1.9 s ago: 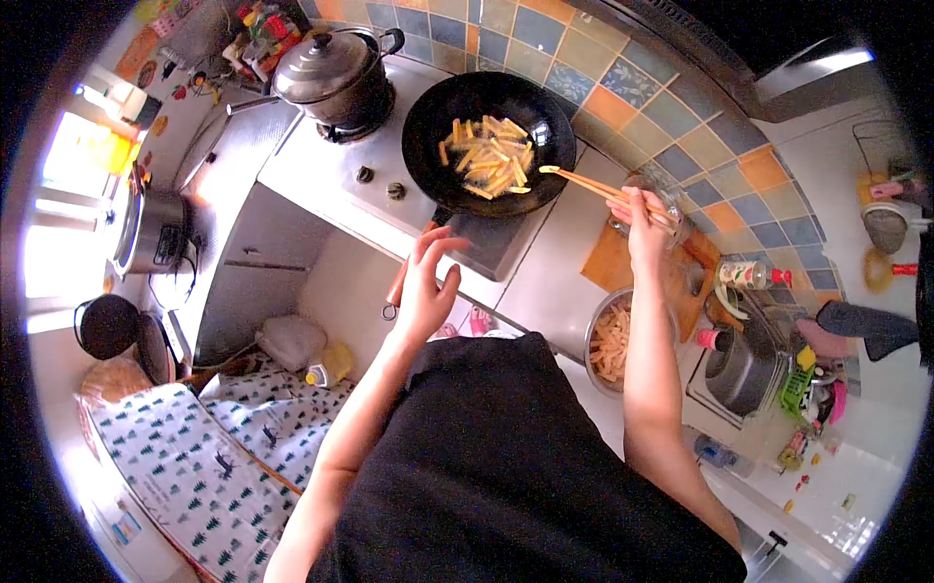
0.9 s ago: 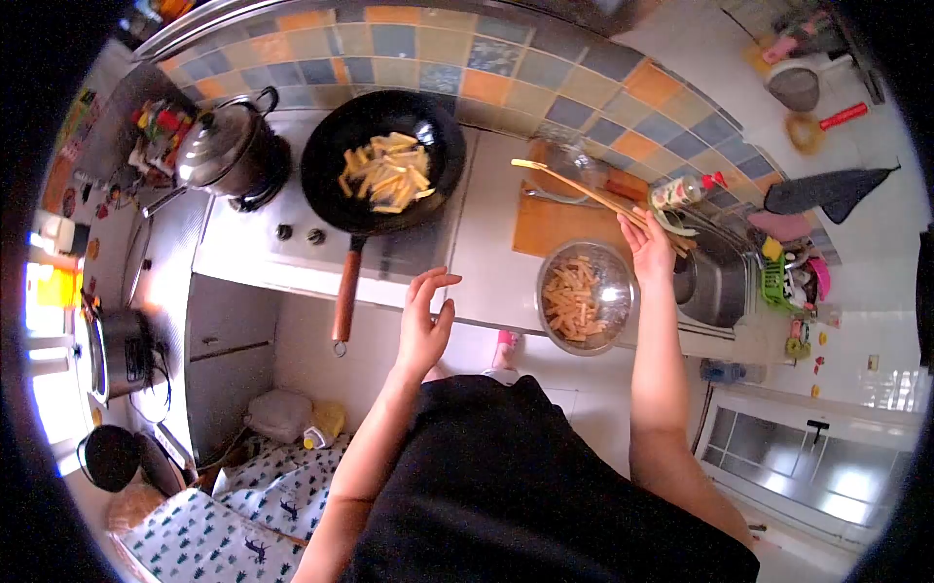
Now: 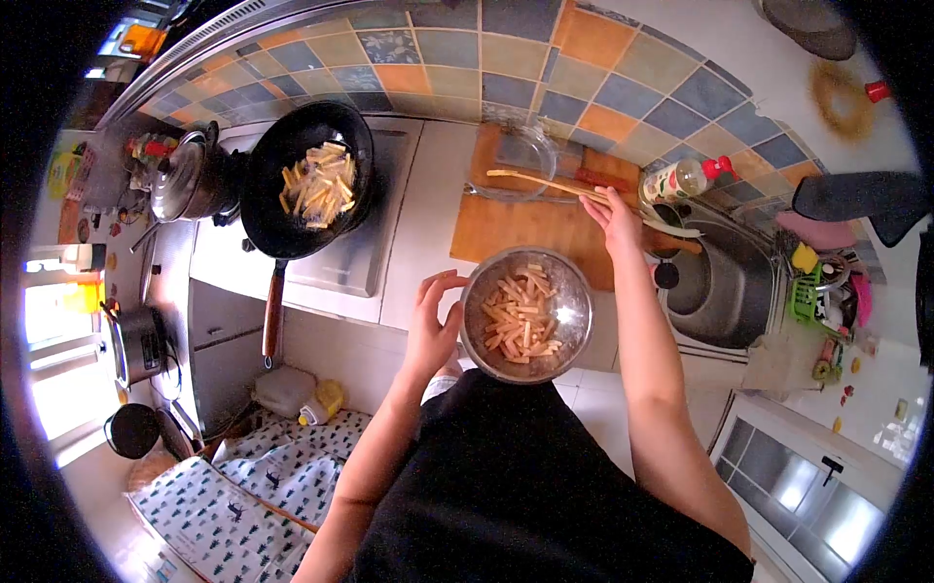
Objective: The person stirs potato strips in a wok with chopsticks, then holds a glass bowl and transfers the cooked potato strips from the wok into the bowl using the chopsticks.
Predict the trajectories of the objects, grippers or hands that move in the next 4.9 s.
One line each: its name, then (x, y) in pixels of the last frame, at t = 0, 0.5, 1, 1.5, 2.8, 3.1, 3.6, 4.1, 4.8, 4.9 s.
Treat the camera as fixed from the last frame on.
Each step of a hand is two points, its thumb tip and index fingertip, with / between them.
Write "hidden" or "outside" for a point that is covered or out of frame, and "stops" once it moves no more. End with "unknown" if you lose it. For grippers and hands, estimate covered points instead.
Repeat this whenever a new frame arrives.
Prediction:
pair of wooden chopsticks: (587, 194) (575, 193) (569, 206) (552, 177) (552, 199) (550, 199) (551, 202) (559, 214) (727, 476) (724, 474)
single fried potato strip: (501, 172) (497, 170) (497, 182) (492, 157) (498, 158) (496, 157) (495, 159) (479, 172) (486, 515) (483, 514)
left hand: (457, 307)/(464, 284) (444, 294)/(452, 272) (444, 293)/(452, 272) (444, 291)/(451, 271) (471, 178)/(481, 182) (471, 175)/(482, 180) (469, 169)/(476, 179) (451, 183)/(457, 184) (394, 250)/(386, 281) (396, 250)/(390, 278)
right hand: (612, 186)/(597, 190) (590, 182)/(587, 190) (595, 201)/(589, 207) (554, 174)/(552, 173) (606, 234)/(590, 227) (603, 235)/(586, 229) (604, 236)/(588, 229) (628, 243)/(609, 232) (794, 410)/(778, 412) (795, 406)/(778, 408)

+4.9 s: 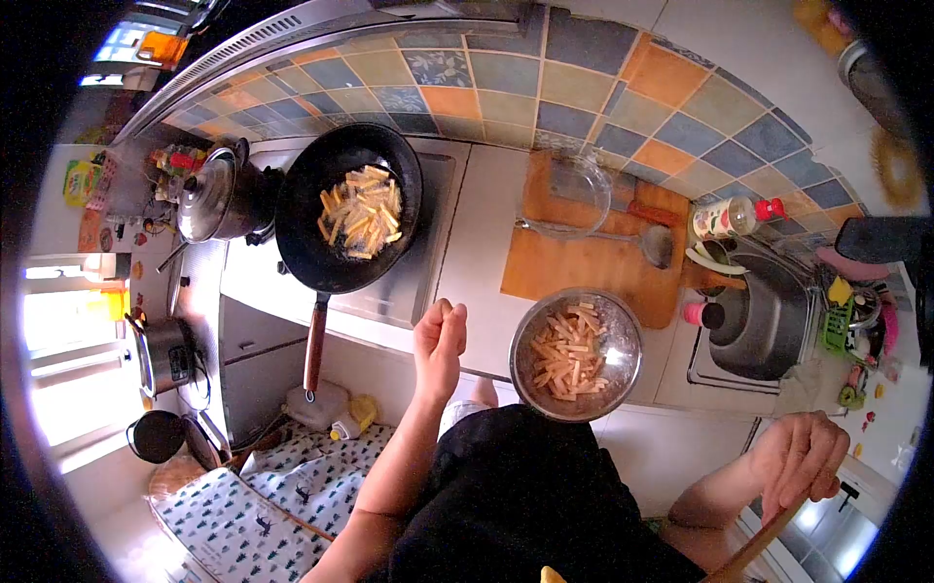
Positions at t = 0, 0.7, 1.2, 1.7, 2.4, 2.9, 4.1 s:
pair of wooden chopsticks: (759, 542) (679, 314) (611, 249) (603, 211) (619, 194) (464, 263) (343, 276)
single fried potato strip: (552, 576) (545, 268) (537, 195) (544, 172) (551, 179) (362, 244) hidden
left hand: (460, 306)/(453, 335) (461, 308)/(456, 312) (481, 320)/(478, 313) (478, 313)/(481, 327) (479, 340)/(477, 341) (394, 340)/(396, 347) (278, 336)/(272, 324)
right hand: (824, 491)/(811, 487) (772, 333)/(753, 327) (634, 249)/(623, 247) (620, 211)/(615, 208) (640, 177)/(632, 183) (515, 254)/(496, 257) (342, 276)/(343, 267)

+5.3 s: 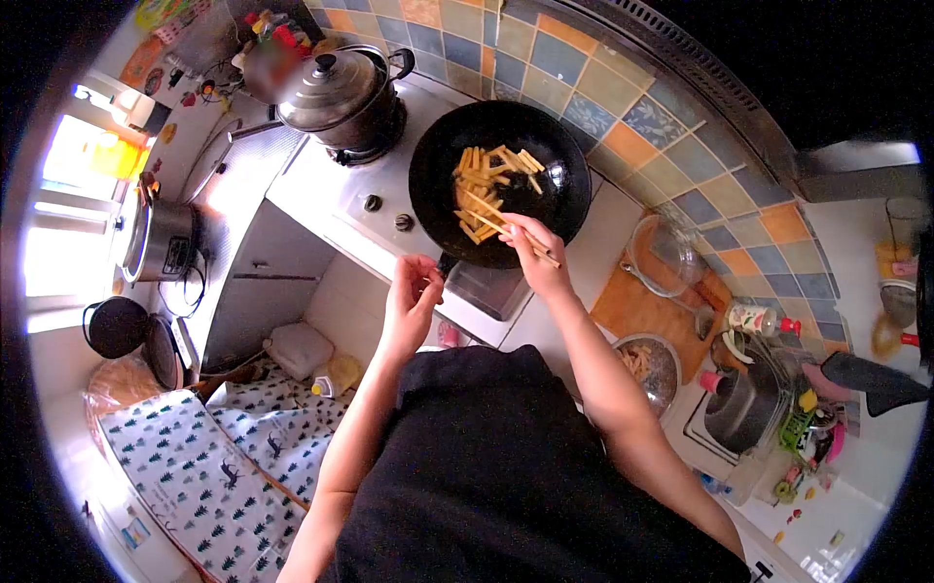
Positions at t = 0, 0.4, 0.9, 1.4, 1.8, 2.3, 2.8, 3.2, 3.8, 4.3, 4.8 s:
pair of wooden chopsticks: (512, 229) (584, 219) (544, 203) (520, 203) (604, 230) (570, 228) (518, 229) (586, 216) (561, 238) (561, 226) (544, 220)
batch of fried potato strips: (492, 189) (511, 189) (493, 196) (491, 196) (510, 199) (494, 195) (490, 192) (506, 191) (486, 195) (500, 181) (496, 186)
right hand: (515, 228)/(507, 218) (592, 220)/(586, 208) (563, 204)/(553, 197) (528, 198)/(522, 198) (621, 223)/(615, 223) (583, 224)/(574, 222) (530, 225)/(520, 222) (601, 217)/(592, 213) (574, 230)/(564, 231) (573, 219)/(565, 221) (564, 221)/(557, 220)

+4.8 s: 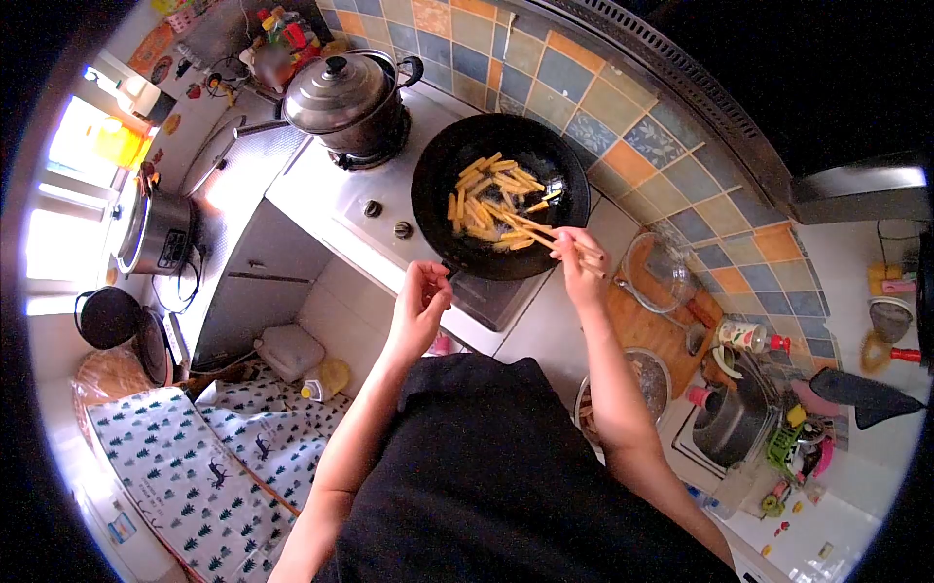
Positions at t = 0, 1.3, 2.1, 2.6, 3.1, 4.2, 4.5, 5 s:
pair of wooden chopsticks: (544, 235) (562, 216) (513, 201) (539, 220) (531, 245) (586, 245) (576, 240) (572, 248)
right hand: (564, 236)/(557, 235) (569, 218)/(569, 214) (522, 195)/(521, 195) (551, 216)/(545, 218) (537, 243)/(532, 236) (598, 237)/(593, 242) (595, 238)/(587, 241) (593, 239)/(584, 245)

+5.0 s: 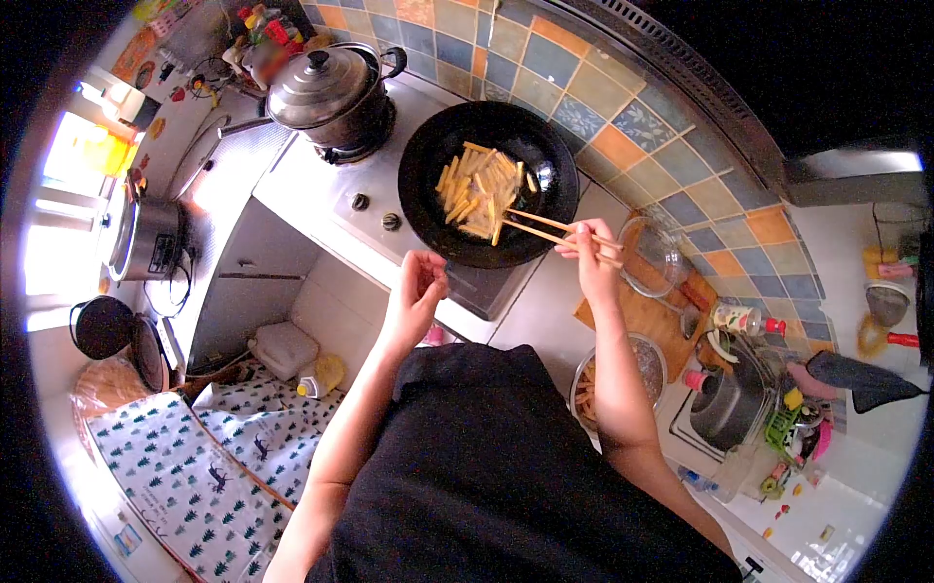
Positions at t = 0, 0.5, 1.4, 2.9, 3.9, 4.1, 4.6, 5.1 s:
pair of wooden chopsticks: (562, 235) (565, 228) (522, 237) (534, 225) (510, 188) (527, 206) (533, 238) (554, 211)
right hand: (583, 224)/(575, 231) (584, 225)/(576, 226) (533, 232)/(527, 232) (557, 221)/(548, 222) (517, 186)/(513, 183) (536, 200)/(529, 200) (547, 232)/(536, 228) (565, 217)/(559, 209)

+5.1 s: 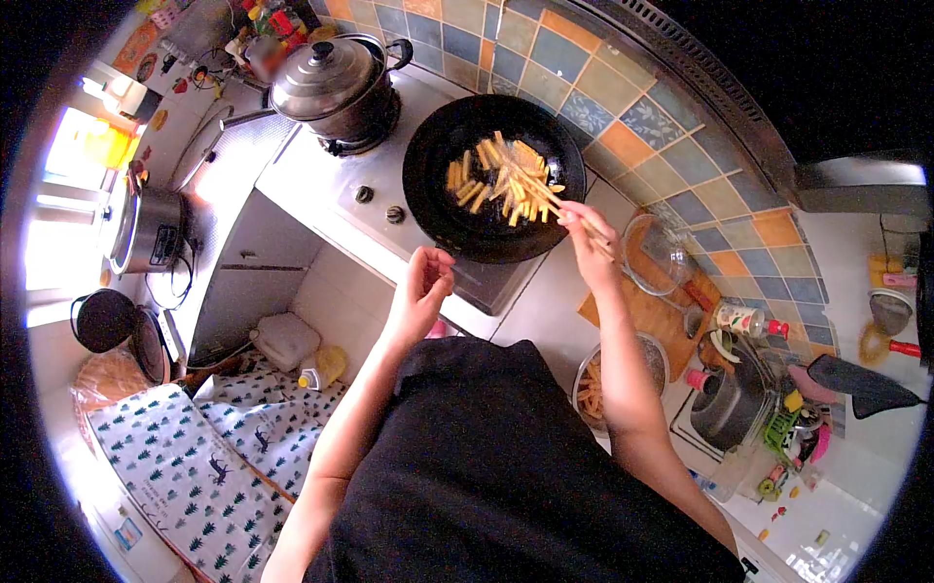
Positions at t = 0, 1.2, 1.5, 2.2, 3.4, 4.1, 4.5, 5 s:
pair of wooden chopsticks: (560, 207) (515, 225) (562, 228) (551, 224) (580, 195) (543, 171) (533, 205) (507, 257)
batch of fried potato strips: (504, 179) (488, 184) (503, 186) (482, 187) (499, 186) (486, 191) (489, 201) (491, 198)
left hand: (448, 277)/(449, 264) (450, 280)/(451, 267) (459, 269)/(448, 273) (434, 259)/(434, 293) (424, 259)/(432, 289) (423, 265)/(427, 274) (435, 272)/(431, 248) (440, 268)/(435, 242)
right hand: (572, 214)/(565, 205) (523, 223)/(513, 215) (568, 225)/(561, 218) (567, 223)/(557, 217) (589, 203)/(584, 193) (550, 175)/(547, 171) (540, 209)/(538, 204) (517, 263)/(509, 252)

